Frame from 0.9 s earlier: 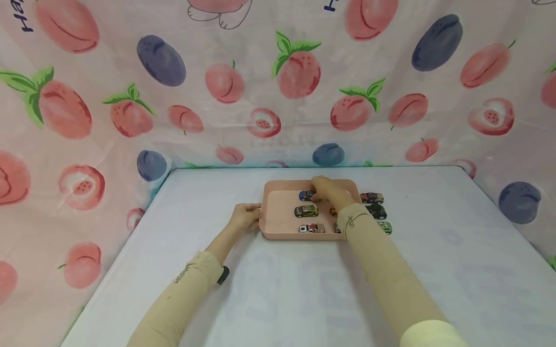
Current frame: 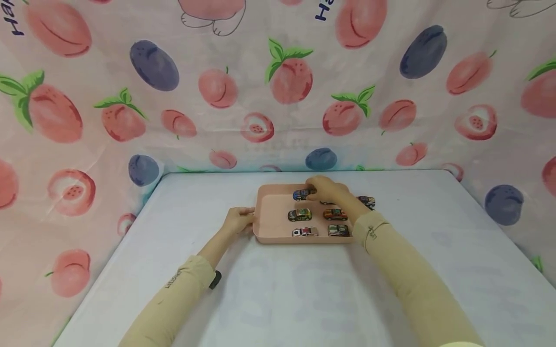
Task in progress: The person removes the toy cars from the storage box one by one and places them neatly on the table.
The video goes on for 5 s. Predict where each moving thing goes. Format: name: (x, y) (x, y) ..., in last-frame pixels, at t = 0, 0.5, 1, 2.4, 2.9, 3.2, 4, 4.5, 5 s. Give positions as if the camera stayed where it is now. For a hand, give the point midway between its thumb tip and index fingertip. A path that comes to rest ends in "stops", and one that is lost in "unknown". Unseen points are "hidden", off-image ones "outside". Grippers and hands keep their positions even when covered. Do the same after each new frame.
blue toy car: (303, 194) (313, 197) (326, 200) (370, 205) (385, 199) stops
right hand: (306, 194) (316, 197) (328, 199) (375, 204) (388, 199) stops

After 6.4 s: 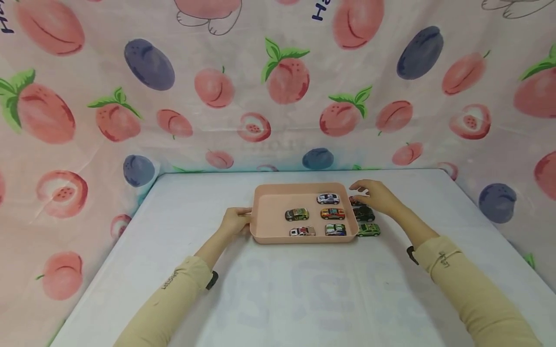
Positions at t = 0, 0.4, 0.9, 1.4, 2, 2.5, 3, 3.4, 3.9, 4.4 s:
olive green toy car: (297, 215) (297, 215) (297, 215) (297, 215) (297, 215) (296, 213) (296, 213) (297, 210) (302, 207) (313, 206)
right hand: (353, 193) (335, 195) (315, 200) (304, 205) (297, 209) (298, 215) (298, 214) (299, 212) (304, 208) (315, 209)

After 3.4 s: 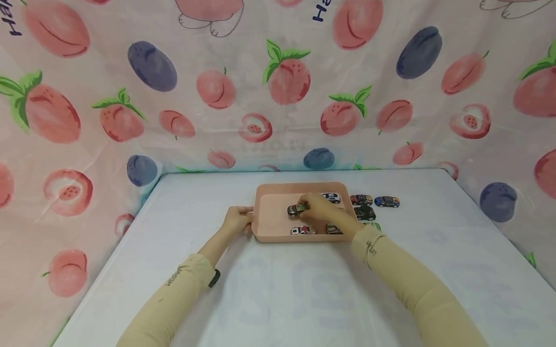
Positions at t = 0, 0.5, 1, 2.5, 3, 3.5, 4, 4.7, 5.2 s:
olive green toy car: (299, 209) (303, 206) (314, 205) (389, 207) (389, 212) stops
right hand: (300, 211) (305, 207) (316, 209) (389, 210) (391, 212) (390, 214) (392, 215) (390, 209) (367, 205)

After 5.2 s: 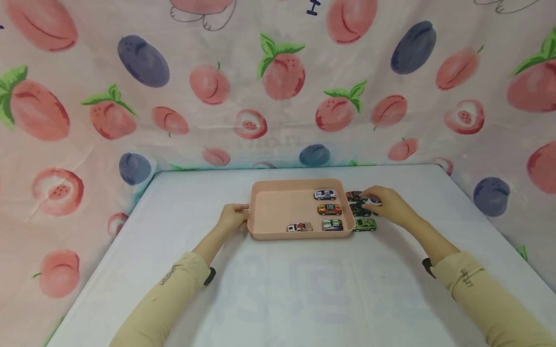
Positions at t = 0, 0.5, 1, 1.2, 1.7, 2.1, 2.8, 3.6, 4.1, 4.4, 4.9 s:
white and red toy car: (300, 227) (300, 227) (300, 227) (300, 227) (297, 228) (298, 227) (299, 226) (309, 219) (324, 217) (334, 219) (352, 222)
right hand: (363, 201) (337, 205) (314, 212) (307, 214) (296, 224) (297, 225) (301, 227) (311, 220) (326, 217) (337, 218) (355, 221)

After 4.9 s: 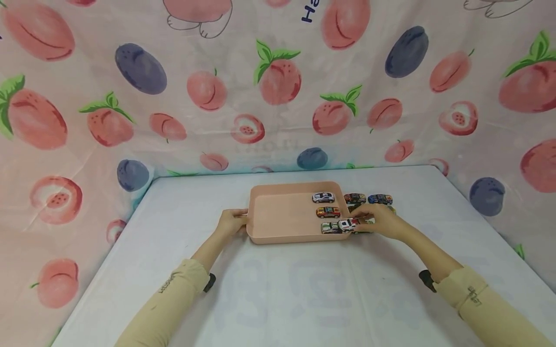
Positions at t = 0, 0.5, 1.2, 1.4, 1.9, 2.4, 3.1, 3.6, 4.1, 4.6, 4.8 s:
white and red toy car: (350, 224) (377, 223) (389, 225) stops
right hand: (353, 223) (378, 223) (389, 224) (389, 225) (388, 221) (377, 213) (346, 198) (329, 194) stops

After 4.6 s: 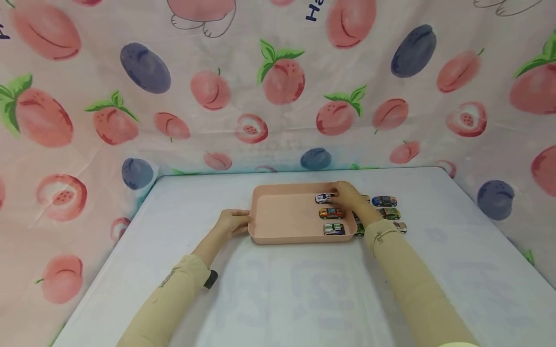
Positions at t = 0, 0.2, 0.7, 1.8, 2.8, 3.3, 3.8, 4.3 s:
white and blue toy car: (326, 198) (325, 197) (323, 197) (339, 190) (385, 194) (406, 196) (412, 200) (411, 201)
right hand: (329, 195) (329, 197) (327, 198) (342, 189) (388, 195) (408, 197) (415, 200) (415, 200)

